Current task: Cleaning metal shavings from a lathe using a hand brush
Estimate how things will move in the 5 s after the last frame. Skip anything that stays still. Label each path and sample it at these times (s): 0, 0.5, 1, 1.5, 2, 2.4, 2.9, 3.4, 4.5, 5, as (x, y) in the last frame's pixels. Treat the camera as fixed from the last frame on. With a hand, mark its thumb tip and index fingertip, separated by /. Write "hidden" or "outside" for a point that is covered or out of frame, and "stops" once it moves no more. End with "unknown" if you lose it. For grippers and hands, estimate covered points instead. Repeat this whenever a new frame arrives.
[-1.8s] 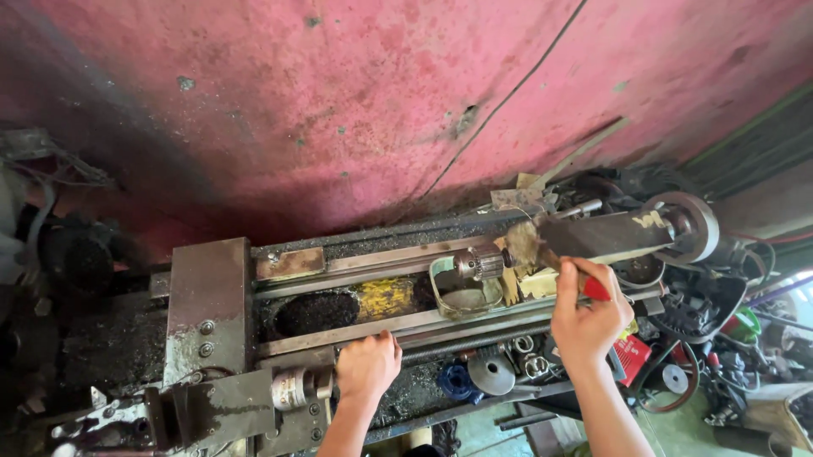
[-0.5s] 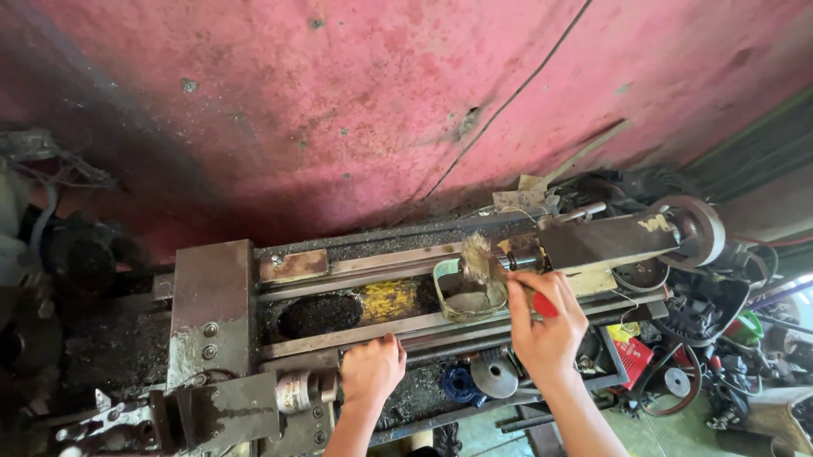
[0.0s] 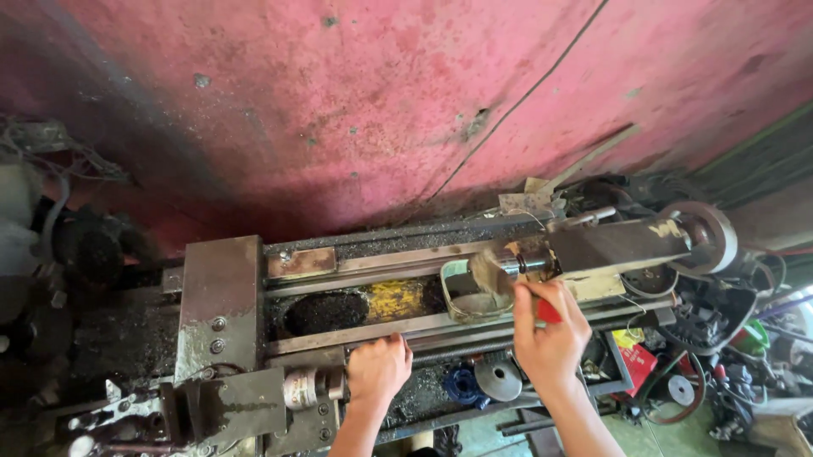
red-handled paintbrush: (516, 288) (518, 281) (515, 289) (521, 296) (521, 294) (519, 289) (542, 277) (529, 268) (548, 267) (537, 268)
right hand: (520, 287)/(522, 283) (528, 283)/(527, 279) (523, 288)/(524, 285) (533, 295)/(531, 292) (531, 298)/(531, 292) (529, 293)/(530, 287) (556, 278)/(550, 276) (544, 276)/(542, 271) (555, 274)/(554, 268) (552, 272)/(548, 268)

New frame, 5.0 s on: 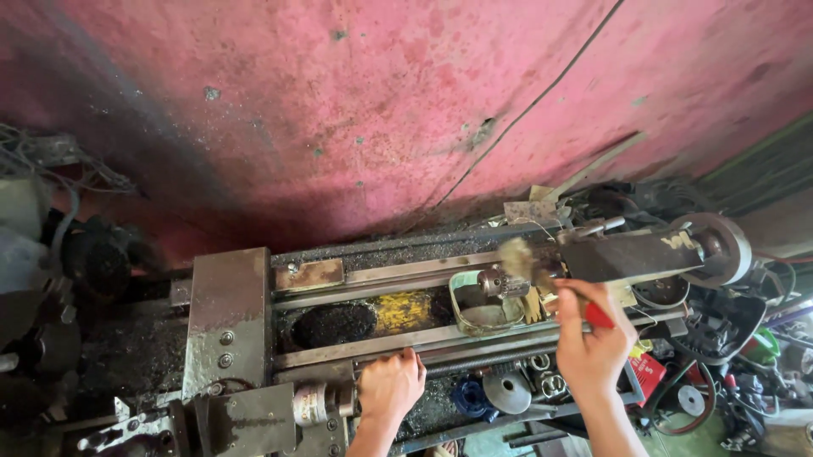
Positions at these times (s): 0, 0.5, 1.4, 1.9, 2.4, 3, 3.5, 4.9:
red-handled paintbrush: (551, 283) (548, 280) (563, 283) (557, 302) (568, 291) (578, 309) (588, 281) (581, 298)
right hand: (567, 288)/(562, 283) (555, 290)/(554, 285) (579, 285)/(576, 282) (578, 310)/(577, 300) (583, 299)/(579, 295) (595, 306)/(590, 306) (609, 285)/(603, 282) (596, 291)/(595, 290)

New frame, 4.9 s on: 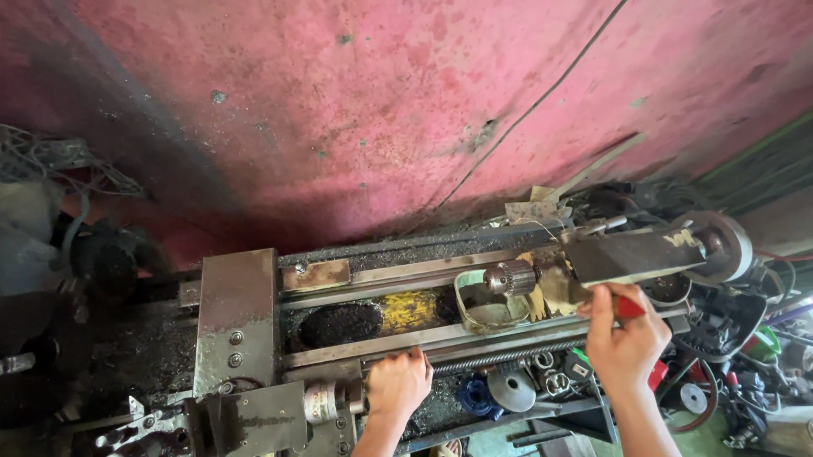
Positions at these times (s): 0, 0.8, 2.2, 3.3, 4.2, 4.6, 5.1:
red-handled paintbrush: (586, 296) (533, 289) (524, 310) (444, 268) (522, 253) (571, 270) (584, 293)
left hand: (426, 359)/(409, 349) (426, 360)/(407, 351) (426, 359)/(409, 349) (427, 359)/(410, 349) (429, 365)/(410, 372) (519, 308)/(490, 266) (524, 302)/(499, 266)
right hand: (600, 288)/(598, 288) (545, 290)/(543, 285) (528, 314)/(527, 310) (431, 263)/(447, 265) (519, 239)/(526, 244) (590, 265)/(581, 264) (598, 297)/(591, 291)

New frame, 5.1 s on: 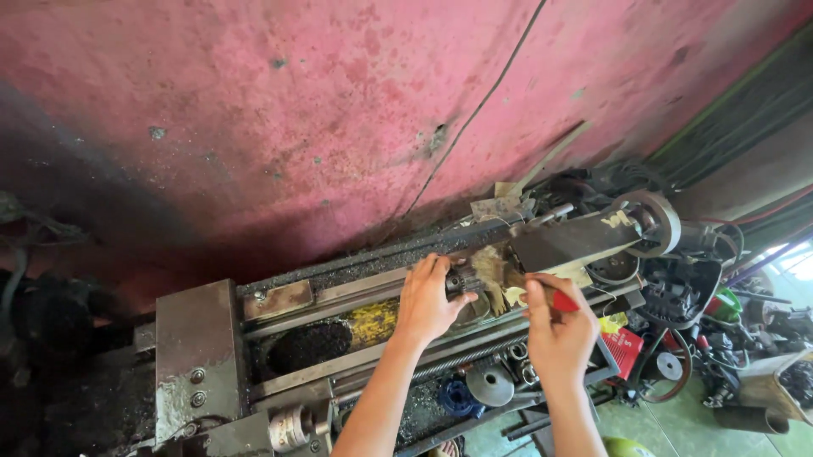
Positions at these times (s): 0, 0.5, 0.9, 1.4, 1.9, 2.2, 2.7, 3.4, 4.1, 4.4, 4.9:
red-handled paintbrush: (522, 282) (498, 293) (496, 288) (490, 300) (498, 306) (502, 285) (519, 283) (520, 271) (527, 287) (514, 278) (515, 282)
left hand: (477, 297)/(450, 265) (475, 302)/(455, 258) (479, 295)/(457, 262) (475, 296)/(456, 263) (470, 296)/(458, 261) (476, 295)/(458, 260) (478, 291)/(457, 263) (476, 296)/(455, 261) (474, 281)/(449, 275) (474, 280)/(449, 274) (477, 287)/(451, 267)
right hand: (534, 284)/(529, 279) (507, 301)/(504, 293) (503, 299)/(499, 291) (502, 307)/(498, 301) (507, 309)/(501, 305) (513, 299)/(509, 289) (531, 287)/(527, 283) (533, 283)/(530, 275) (541, 288)/(535, 286) (529, 287)/(527, 279) (530, 290)/(526, 283)

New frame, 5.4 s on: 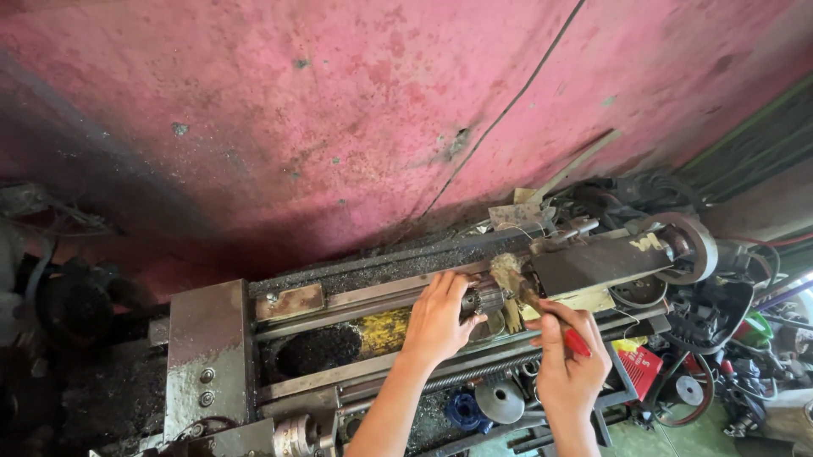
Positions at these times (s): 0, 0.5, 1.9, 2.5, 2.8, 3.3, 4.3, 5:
red-handled paintbrush: (536, 303) (513, 322) (494, 319) (500, 324) (500, 321) (514, 320) (503, 327) (493, 334)
left hand: (484, 323)/(468, 286) (487, 322)/(466, 280) (491, 322)/(464, 283) (487, 320)/(460, 280) (491, 316)/(465, 282) (491, 308)/(471, 291) (488, 316)/(467, 285) (487, 316)/(470, 291)
right hand: (549, 320)/(543, 307) (527, 334)/(522, 322) (501, 335)/(499, 323) (511, 340)/(508, 329) (505, 340)/(506, 325) (524, 337)/(518, 325) (512, 341)/(508, 329) (502, 344)/(501, 330)

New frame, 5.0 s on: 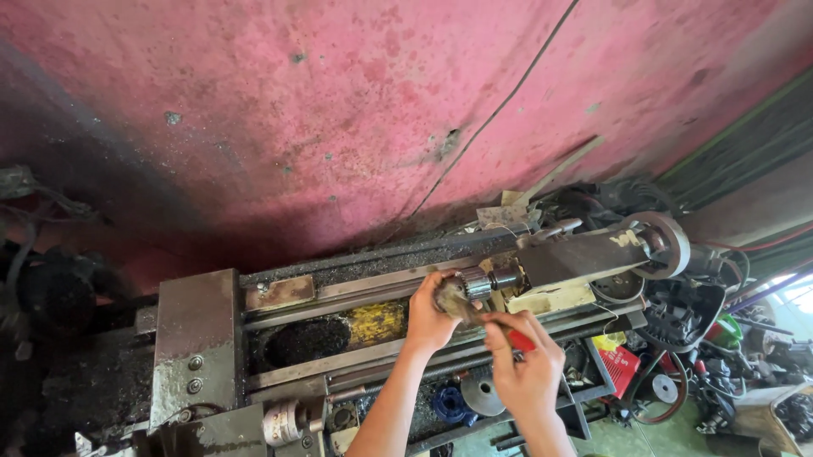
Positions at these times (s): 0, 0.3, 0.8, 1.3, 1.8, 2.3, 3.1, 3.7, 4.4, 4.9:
red-handled paintbrush: (481, 319) (505, 297) (528, 301) (531, 297) (528, 297) (526, 290) (536, 296) (538, 327) (534, 294) (527, 336)
left hand: (475, 306)/(460, 282) (483, 306)/(459, 274) (488, 308)/(459, 270) (479, 310)/(459, 272) (485, 306)/(454, 271) (487, 307)/(455, 273) (486, 308)/(458, 273) (488, 299)/(455, 275) (485, 291)/(456, 282) (484, 289)/(461, 286)
right hand: (490, 328)/(489, 316) (516, 306)/(513, 290) (544, 306)/(538, 296) (544, 302)/(540, 297) (541, 302)/(532, 295) (547, 297)/(541, 292) (556, 294)/(543, 294) (554, 327)/(545, 322) (548, 306)/(540, 298) (535, 338)/(532, 334)

